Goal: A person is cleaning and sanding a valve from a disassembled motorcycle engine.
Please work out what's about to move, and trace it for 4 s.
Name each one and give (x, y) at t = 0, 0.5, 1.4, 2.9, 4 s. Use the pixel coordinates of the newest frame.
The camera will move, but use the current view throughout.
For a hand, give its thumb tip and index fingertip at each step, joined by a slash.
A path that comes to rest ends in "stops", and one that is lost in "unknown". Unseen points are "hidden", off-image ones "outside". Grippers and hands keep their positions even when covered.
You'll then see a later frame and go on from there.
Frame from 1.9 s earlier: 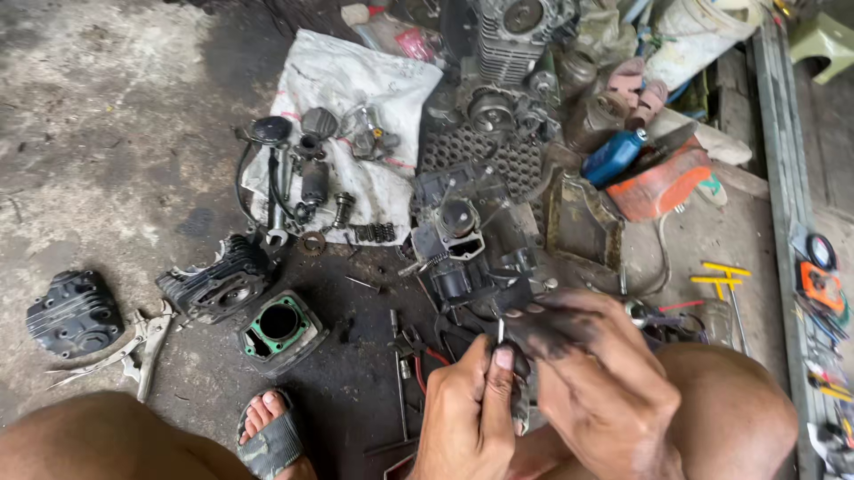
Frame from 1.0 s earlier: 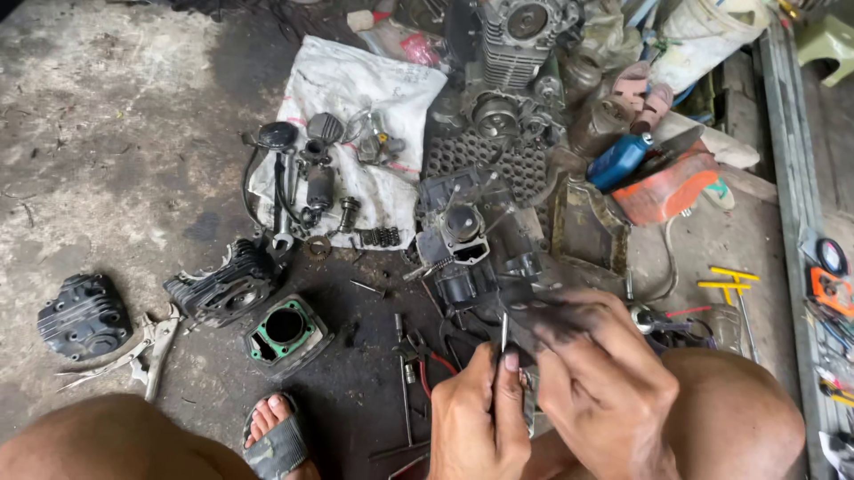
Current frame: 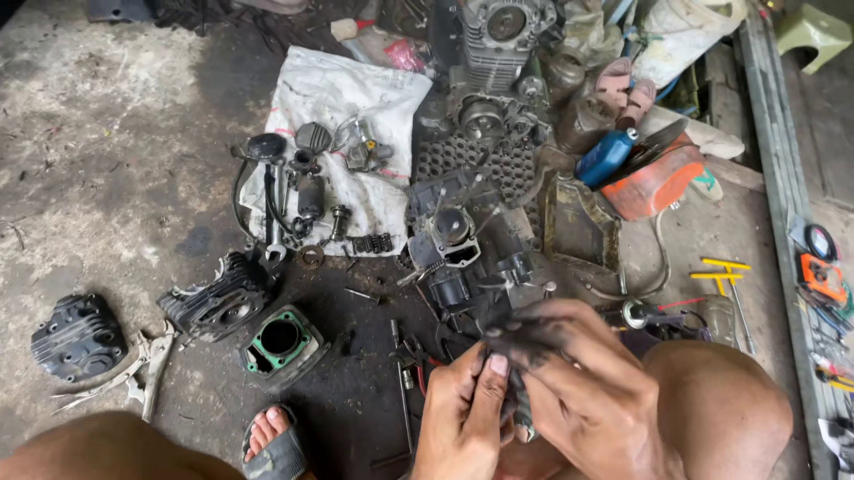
dark piece of sandpaper: (518, 336) (517, 334) (510, 335) (526, 318) (523, 317)
left hand: (509, 356)/(526, 382) (496, 356)/(508, 374) (486, 361)/(484, 326) (498, 363)/(516, 345) (498, 363)/(513, 350)
right hand: (512, 353)/(492, 338) (511, 346)/(494, 331) (504, 357)/(492, 338) (523, 329)/(506, 320) (520, 320)/(503, 319)

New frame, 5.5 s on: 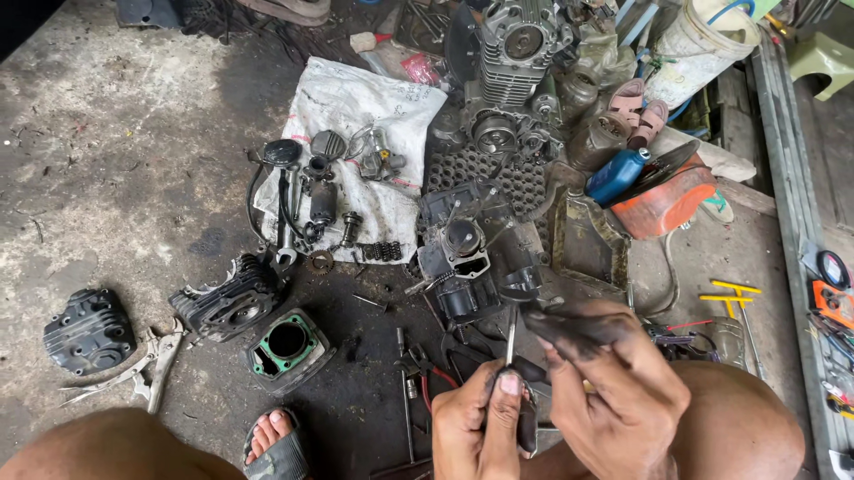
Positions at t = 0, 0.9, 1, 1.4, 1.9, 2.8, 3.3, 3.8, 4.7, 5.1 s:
metal engine valve: (511, 339) (501, 361) (508, 347) (501, 357) (491, 355) (494, 355) (497, 351) (492, 348) (497, 351) (487, 359)
dark piece of sandpaper: (552, 328) (526, 354) (543, 339) (528, 348) (520, 345) (517, 350) (528, 347) (531, 333) (532, 341) (507, 358)
left hand: (516, 373)/(528, 410) (509, 373)/(524, 404) (511, 371)/(525, 412) (505, 375)/(517, 351) (495, 374)/(502, 344) (500, 375)/(485, 347) (500, 378)/(482, 348) (495, 380)/(478, 353) (489, 383)/(479, 353) (486, 391)/(477, 352)
right hand: (555, 328)/(540, 321) (514, 383)/(509, 357) (541, 340)/(523, 327) (512, 363)/(497, 341) (493, 365)/(496, 345) (514, 364)/(503, 344) (522, 358)/(507, 339) (545, 338)/(526, 339) (550, 339)/(520, 339) (505, 378)/(488, 343)

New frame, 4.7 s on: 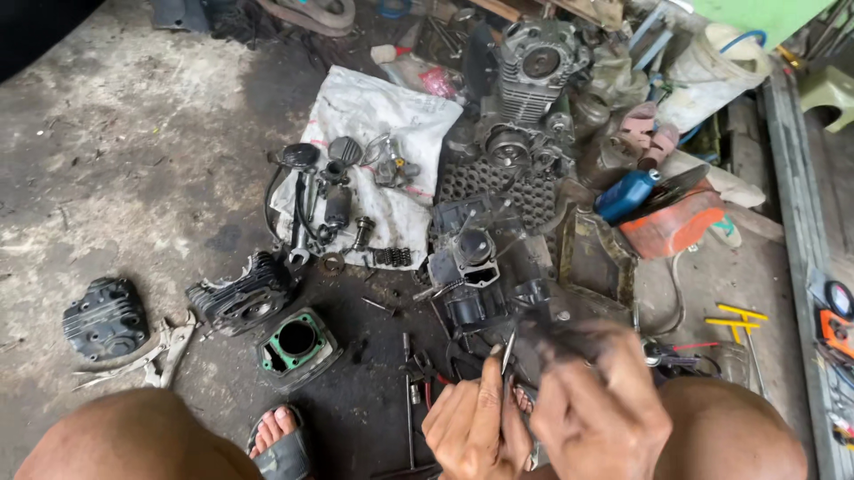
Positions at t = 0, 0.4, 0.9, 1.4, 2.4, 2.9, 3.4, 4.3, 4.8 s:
metal engine valve: (508, 352) (499, 359) (509, 357) (515, 354) (526, 343) (514, 334) (530, 364) (546, 365) (506, 345)
dark piece of sandpaper: (544, 341) (521, 357) (546, 351) (551, 341) (575, 331) (620, 307) (604, 317) (565, 318) (604, 312)
left hand: (501, 382)/(492, 353) (498, 389)/(489, 352) (512, 374)/(525, 351) (517, 371)/(536, 346) (525, 372)/(546, 377) (516, 369)/(537, 392) (524, 372)/(537, 373) (543, 385)/(555, 394) (517, 375)/(531, 364)
right hand: (563, 340)/(534, 339) (518, 375)/(502, 342) (537, 356)/(526, 341) (556, 354)/(539, 342) (564, 336)/(548, 333) (601, 323)/(606, 310) (609, 329)/(586, 316) (551, 337)/(546, 325) (580, 337)/(594, 310)

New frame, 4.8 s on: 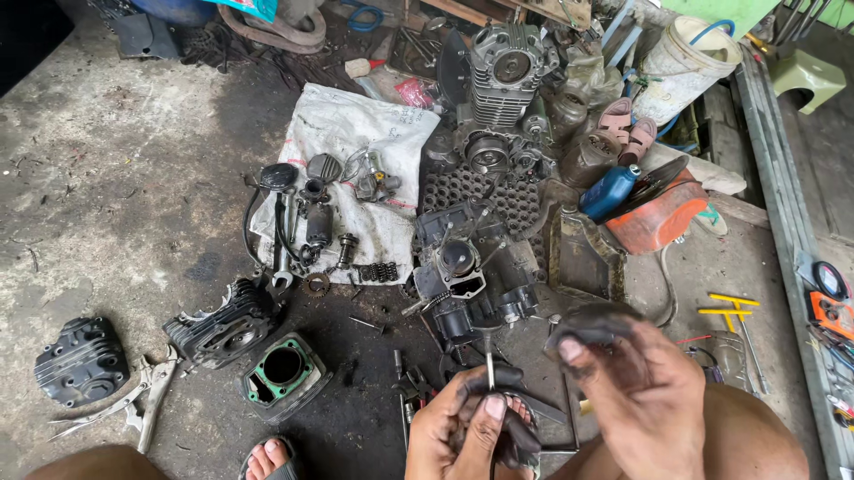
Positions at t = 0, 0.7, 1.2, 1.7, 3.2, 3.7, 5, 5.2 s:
metal engine valve: (490, 367) (501, 379) (504, 377) (503, 379) (494, 378) (495, 376) (476, 364) (480, 366)
dark piece of sandpaper: (587, 327) (519, 372) (526, 370) (524, 368) (519, 369) (522, 364) (512, 365) (548, 340)
left hand: (501, 398)/(516, 384) (509, 407)/(528, 397) (508, 400)/(527, 390) (504, 399)/(517, 370) (495, 386)/(518, 383) (499, 391)/(494, 370) (483, 387)/(468, 360) (485, 388)/(472, 360)
right hand: (564, 355)/(577, 325) (521, 379)/(518, 368) (534, 374)/(520, 375) (521, 387)/(520, 381) (524, 362)/(521, 370) (526, 365)/(519, 364) (516, 379)/(505, 364) (570, 363)/(572, 336)

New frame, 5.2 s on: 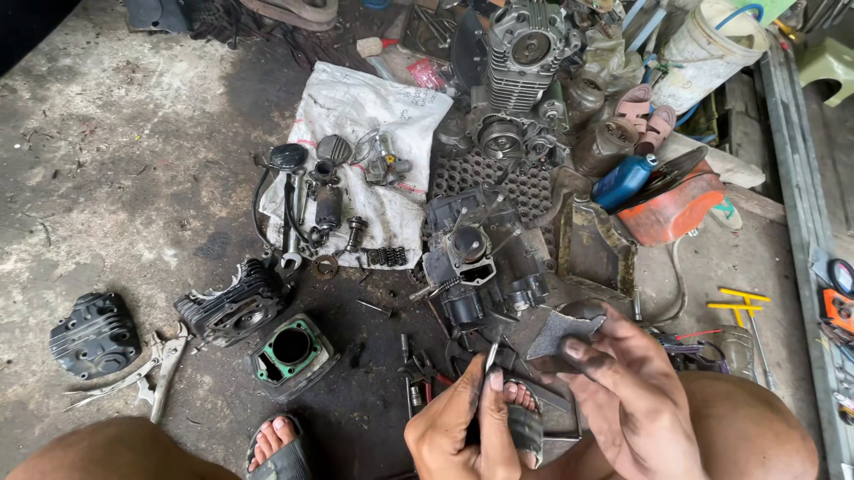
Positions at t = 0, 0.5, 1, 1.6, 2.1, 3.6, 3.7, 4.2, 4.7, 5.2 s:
metal engine valve: (491, 356) (506, 364) (499, 360) (493, 358) (505, 362) (500, 365) (497, 364) (488, 360) stops
dark piece of sandpaper: (560, 332) (563, 351) (527, 368) (527, 348) (566, 334) (526, 359) (522, 365) (512, 363) stops
left hand: (496, 379)/(483, 350) (508, 384)/(495, 358) (502, 388)/(487, 351) (496, 378)/(497, 344) (502, 382)/(509, 359) (505, 385)/(489, 357) (501, 383)/(485, 355) (494, 385)/(479, 357) stops
right hand: (583, 356)/(586, 328) (545, 362)/(555, 349) (535, 368)/(528, 352) (527, 369)/(525, 341) (554, 361)/(591, 308) (529, 363)/(544, 354) (520, 371)/(535, 359) (521, 367)/(522, 355) (519, 367)/(516, 356) (524, 361)/(518, 350)

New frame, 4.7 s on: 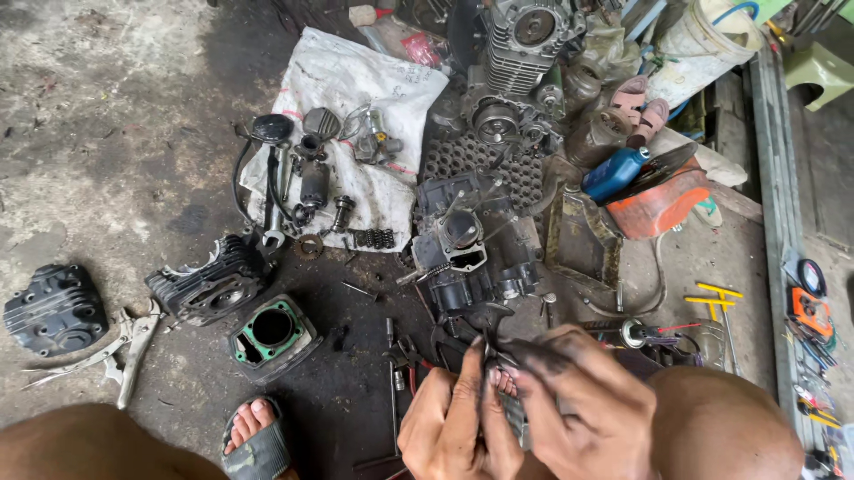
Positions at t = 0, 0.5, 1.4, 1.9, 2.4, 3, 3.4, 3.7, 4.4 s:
dark piece of sandpaper: (516, 352) (519, 349) (506, 349) (515, 346) (506, 328) (502, 348) (506, 341) (505, 351) (512, 345)
left hand: (490, 374)/(478, 344) (489, 370)/(478, 344) (482, 368)/(473, 342) (481, 366)/(474, 341) (481, 372)/(472, 340) (478, 370)/(470, 337) (476, 372)/(468, 341) (474, 369)/(468, 341) (475, 360)/(474, 332)

